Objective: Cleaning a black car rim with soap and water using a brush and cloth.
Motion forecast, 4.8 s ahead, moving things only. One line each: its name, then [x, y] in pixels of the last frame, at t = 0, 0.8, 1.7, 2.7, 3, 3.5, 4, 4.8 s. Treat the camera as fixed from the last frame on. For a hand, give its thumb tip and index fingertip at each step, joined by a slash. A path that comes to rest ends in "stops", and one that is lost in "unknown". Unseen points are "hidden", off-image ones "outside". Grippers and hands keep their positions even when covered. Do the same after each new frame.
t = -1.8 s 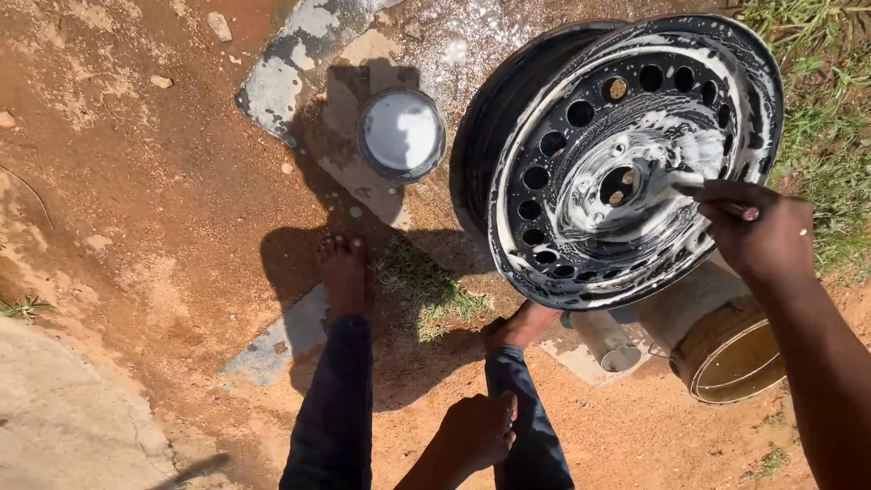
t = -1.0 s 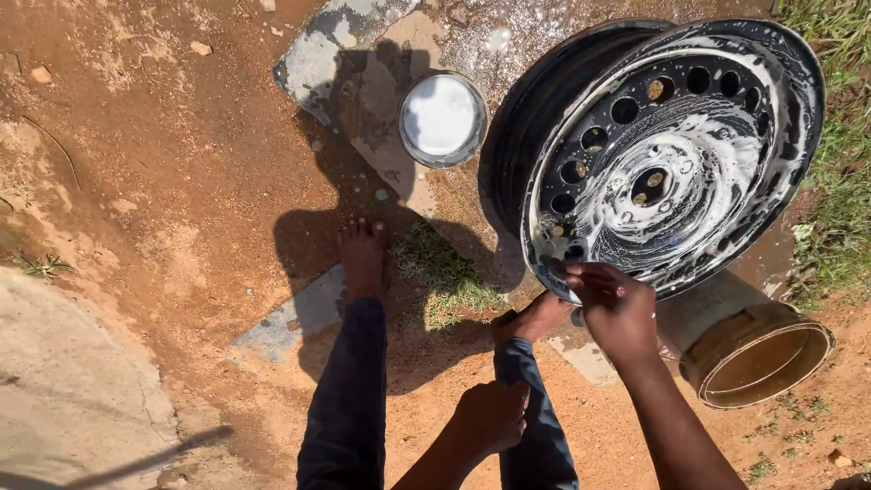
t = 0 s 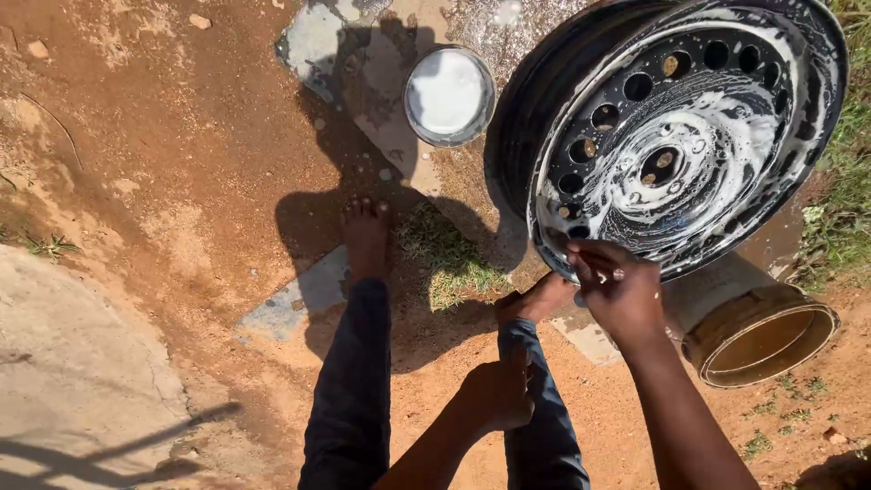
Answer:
red-handled paintbrush: [572, 253] [458, 67] stops
dark purple cloth: hidden hidden [620, 244] [629, 112] [570, 222] [612, 254] [601, 227] [662, 168]
left hand: [523, 415]/[519, 387] [510, 353]/[496, 341] [522, 255]/[515, 232] [627, 31]/[600, 37] [615, 36]/[586, 40] [619, 28]/[594, 24] [607, 31]/[591, 37] [607, 30]/[587, 43]
right hand: [573, 263]/[570, 243] [547, 232]/[555, 204] [650, 261]/[658, 247] [622, 115]/[684, 110] [574, 224]/[598, 188] [632, 256]/[614, 222] [578, 240]/[598, 220] [616, 180]/[660, 176]

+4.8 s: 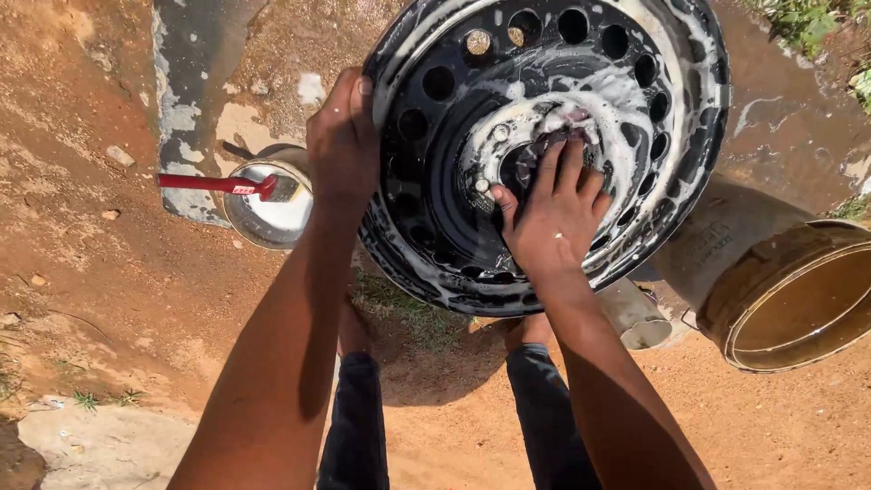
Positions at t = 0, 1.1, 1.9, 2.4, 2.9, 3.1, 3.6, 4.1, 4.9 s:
dark purple cloth: [558, 139] [521, 131] [579, 124] outside [672, 151] [656, 83] outside [588, 39] [458, 27]
left hand: [357, 68]/[371, 73] [358, 79]/[373, 83] [353, 82]/[360, 77] [356, 78]/[363, 81] [346, 85]/[348, 78] [348, 83]/[352, 79] [355, 96]/[352, 82] [354, 94]/[360, 88] [326, 98]/[361, 98]
right hand: [500, 181]/[569, 144] [514, 180]/[541, 126] [505, 179]/[558, 140] [463, 34]/outside [634, 175]/[654, 175] [607, 76]/[649, 78] [412, 109]/[409, 63] [579, 42]/[639, 29] [400, 102]/[419, 61]

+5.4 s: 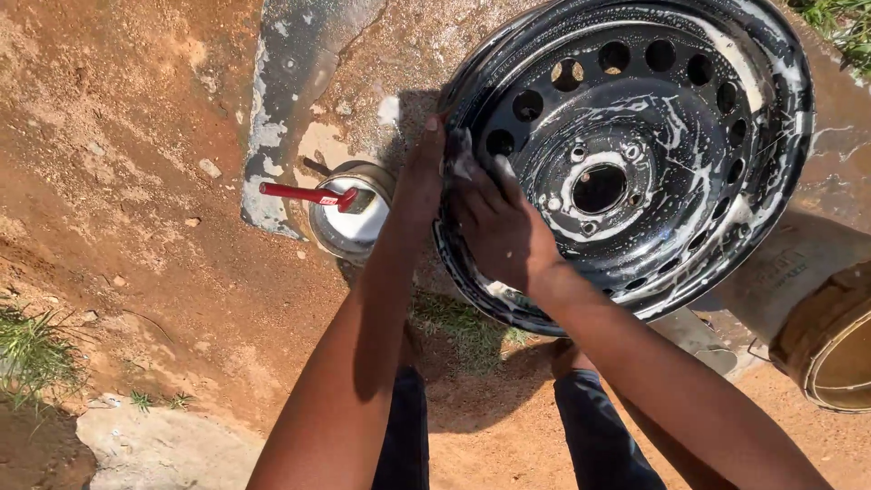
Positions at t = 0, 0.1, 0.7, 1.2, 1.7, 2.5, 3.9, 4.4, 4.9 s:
dark purple cloth: [474, 161] [491, 112] [472, 207] [449, 245] [504, 311] [687, 272] outside [780, 14] outside
left hand: [426, 124]/[459, 129] [416, 142]/[452, 135] [380, 217]/[409, 201] [380, 149]/[406, 138] [434, 116]/[443, 131] [435, 110]/[437, 130] [439, 116]/[440, 130] [437, 129]/[432, 133] [438, 128]/[442, 136]
right hand: [472, 228]/[459, 194] [457, 187]/[457, 156] [460, 223]/[475, 206] [474, 279]/[472, 266] [547, 330]/[541, 305] [711, 274]/[682, 254] [579, 91]/outside [703, 42]/outside [604, 54]/outside

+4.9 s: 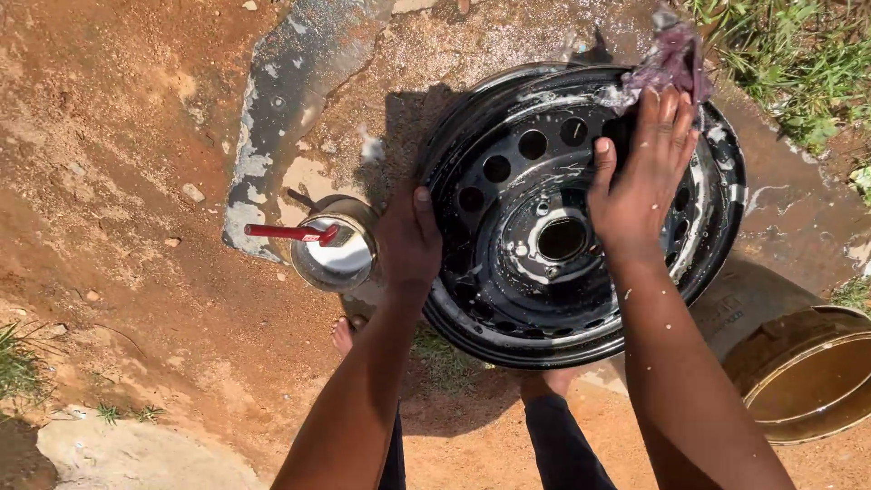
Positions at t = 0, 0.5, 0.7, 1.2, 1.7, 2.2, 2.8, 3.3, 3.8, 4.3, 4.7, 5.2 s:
dark purple cloth: [664, 71] [464, 115] [557, 75] [419, 279] [705, 170] [453, 125] [542, 346] [631, 308] [674, 104] [636, 305] [671, 126] [588, 73]
left hand: [419, 189]/[422, 192] [387, 188]/[411, 177] [387, 175]/[418, 168] [418, 164]/[429, 172] [411, 164]/[418, 171] [403, 157]/[416, 160] [405, 154]/[414, 166] [401, 161]/[408, 169] [410, 155]/[411, 177] [405, 158]/[410, 176] stops
right hand: [574, 140]/[618, 89] [468, 181]/[476, 141] [524, 134]/[539, 76] [448, 209]/[422, 214] [656, 204]/[706, 187] [435, 185]/[428, 161] [577, 370]/[572, 335] [624, 319]/[666, 275] [688, 146]/[646, 92] [630, 312]/[692, 267] [606, 116]/[634, 80] [587, 108]/[588, 78]

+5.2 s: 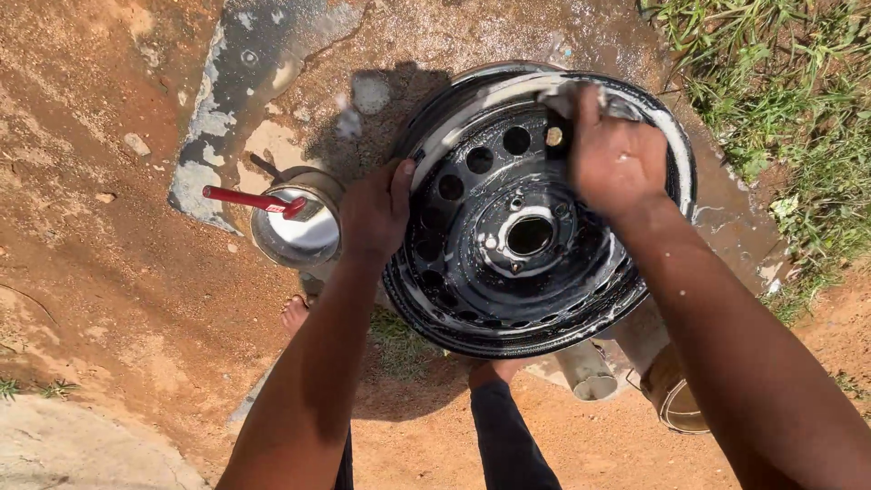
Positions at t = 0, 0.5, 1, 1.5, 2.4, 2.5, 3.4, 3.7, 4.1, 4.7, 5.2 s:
dark purple cloth: [588, 103] [561, 104] [441, 300] [415, 265] [475, 325] [438, 314] [585, 312] [658, 152] [512, 122] [535, 114] [495, 130]
left hand: [408, 160]/[410, 169] [407, 153]/[412, 157] [402, 152]/[409, 159] [406, 153]/[410, 156] [399, 150]/[400, 159] [400, 152]/[401, 151] [405, 151]/[405, 156] [402, 151]/[400, 160] [400, 152]/[394, 172] [400, 154]/[398, 159] [400, 144]/[399, 150]
right hand: [584, 135]/[587, 107] [493, 152]/[505, 117] [438, 347]/[431, 332] [397, 310]/[416, 275] [466, 348]/[482, 325] [433, 350]/[455, 322] [566, 314]/[601, 298] [613, 197]/[635, 152] [498, 171]/[506, 134] [466, 169]/[484, 124] [486, 209]/[484, 164]

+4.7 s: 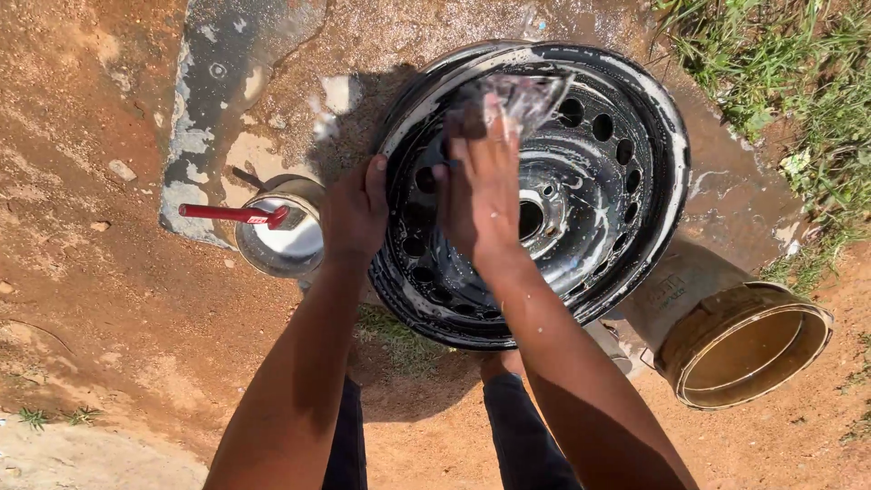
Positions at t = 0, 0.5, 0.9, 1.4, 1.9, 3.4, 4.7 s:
dark purple cloth: [514, 103] [476, 125] [455, 177] [437, 147] [495, 262] [617, 155] [487, 227]
right hand: [449, 168]/[462, 119] [475, 207]/[468, 161] [445, 216]/[458, 179] [417, 221]/[412, 175] [484, 310]/[501, 265] [532, 200]/[597, 166] [436, 284]/[471, 239]

